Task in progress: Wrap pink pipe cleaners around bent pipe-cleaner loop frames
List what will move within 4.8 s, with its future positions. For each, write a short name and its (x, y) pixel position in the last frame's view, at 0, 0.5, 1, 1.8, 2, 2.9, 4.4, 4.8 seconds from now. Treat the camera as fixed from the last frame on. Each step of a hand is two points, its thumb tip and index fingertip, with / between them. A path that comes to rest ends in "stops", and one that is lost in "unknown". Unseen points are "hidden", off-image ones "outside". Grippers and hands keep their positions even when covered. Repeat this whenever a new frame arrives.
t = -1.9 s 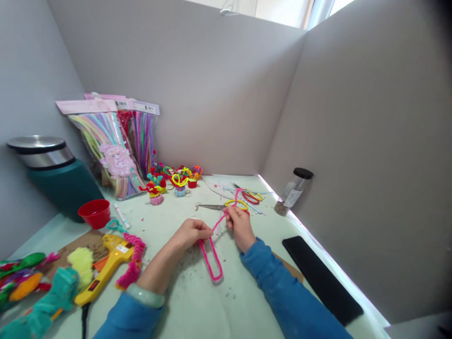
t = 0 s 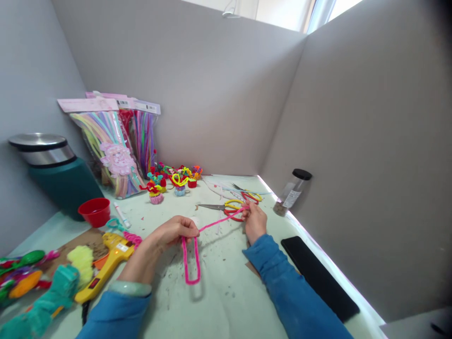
pink pipe-cleaner loop with attached strand: (196, 245) (194, 241) (195, 242) (196, 243) (197, 240) (210, 235) (211, 229) (212, 230)
left hand: (200, 234)/(194, 237) (197, 230)/(193, 233) (198, 232)/(194, 234) (199, 233)/(195, 237) (199, 230)/(196, 233) (211, 227)/(209, 230) (210, 216)/(210, 221) (211, 217)/(209, 221)
right hand: (250, 200)/(247, 203) (241, 206)/(242, 197) (245, 201)/(241, 199) (260, 197)/(261, 197) (247, 202)/(246, 196) (215, 219)/(213, 222) stops

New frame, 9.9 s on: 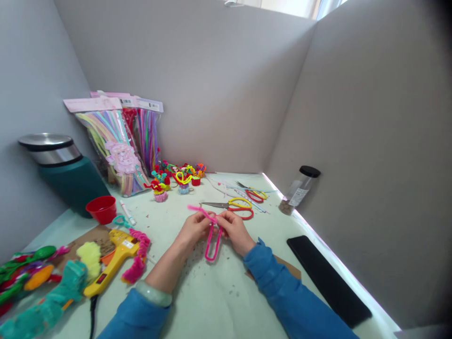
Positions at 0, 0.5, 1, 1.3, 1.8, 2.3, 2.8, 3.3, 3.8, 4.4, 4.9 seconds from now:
left hand: (217, 216)/(217, 216) (218, 219)/(216, 218) (208, 212)/(207, 213) (215, 216)/(211, 217) (215, 216)/(211, 219) (213, 215)/(213, 216) (216, 219)/(218, 223) (218, 220)/(218, 223) (217, 219)/(219, 225) (212, 211)/(214, 212) (208, 206)/(210, 220)
right hand: (217, 216)/(219, 222) (216, 216)/(216, 222) (213, 224)/(210, 216) (220, 214)/(218, 217) (219, 215)/(218, 219) (220, 213)/(220, 219) (220, 213)/(221, 222) (221, 214)/(218, 219) (218, 219)/(212, 219) (217, 222)/(215, 227) (211, 229)/(210, 224)

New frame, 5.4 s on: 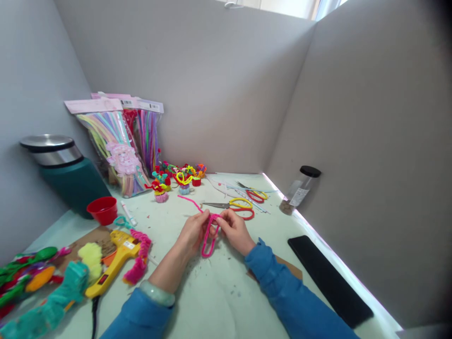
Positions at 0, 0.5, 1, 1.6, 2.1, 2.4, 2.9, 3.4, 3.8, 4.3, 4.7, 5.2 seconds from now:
left hand: (211, 211)/(214, 220) (213, 214)/(213, 219) (216, 218)/(216, 219) (215, 220)/(215, 220) (216, 220)/(217, 220) (217, 222)/(218, 220) (215, 215)/(214, 218) (216, 216)/(215, 218) (214, 215)/(214, 215) (215, 216)/(213, 219) (215, 215)/(211, 224) (213, 213)/(213, 221)
right hand: (218, 219)/(220, 222) (219, 217)/(220, 221) (219, 217)/(222, 223) (219, 219)/(221, 225) (220, 217)/(224, 223) (220, 216)/(224, 222) (223, 212)/(222, 221) (219, 217)/(221, 223) (219, 215)/(218, 222) (222, 215)/(219, 210) stops

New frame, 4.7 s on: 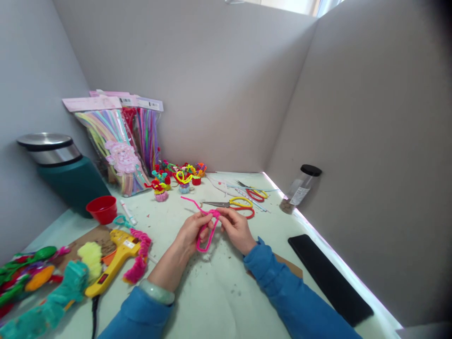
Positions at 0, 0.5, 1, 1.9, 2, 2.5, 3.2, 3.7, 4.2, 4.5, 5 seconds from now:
pink pipe-cleaner loop with attached strand: (209, 226) (210, 226) (213, 229) (214, 228) (214, 228) (225, 223) (215, 226) (213, 225) (217, 225) (219, 226) (220, 229)
left hand: (215, 214)/(212, 223) (213, 212)/(213, 220) (218, 215)/(218, 222) (217, 214)/(213, 219) (217, 214)/(213, 219) (219, 221)/(225, 216) (216, 216)/(214, 216) (213, 212)/(211, 216) (216, 215)/(214, 218) (218, 216)/(216, 220) (221, 218)/(221, 222)
right hand: (221, 217)/(216, 211) (220, 217)/(219, 212) (221, 216)/(218, 216) (219, 215)/(222, 222) (218, 215)/(222, 222) (222, 215)/(224, 220) (219, 214)/(218, 219) (218, 218)/(216, 211) (222, 213)/(221, 221) stops

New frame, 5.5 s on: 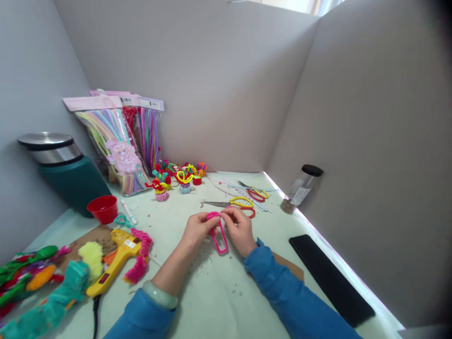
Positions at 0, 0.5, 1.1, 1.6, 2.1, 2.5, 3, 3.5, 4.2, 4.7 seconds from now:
pink pipe-cleaner loop with attached strand: (218, 229) (220, 229) (221, 227) (225, 218) (220, 227) (224, 222) stops
left hand: (222, 217)/(219, 221) (222, 218)/(223, 220) (224, 217)/(224, 218) (213, 210)/(212, 215) (220, 217)/(212, 229) (219, 217)/(218, 215) (218, 221)/(225, 217) (218, 218)/(223, 216) (218, 220)/(220, 215) (223, 219)/(220, 221)

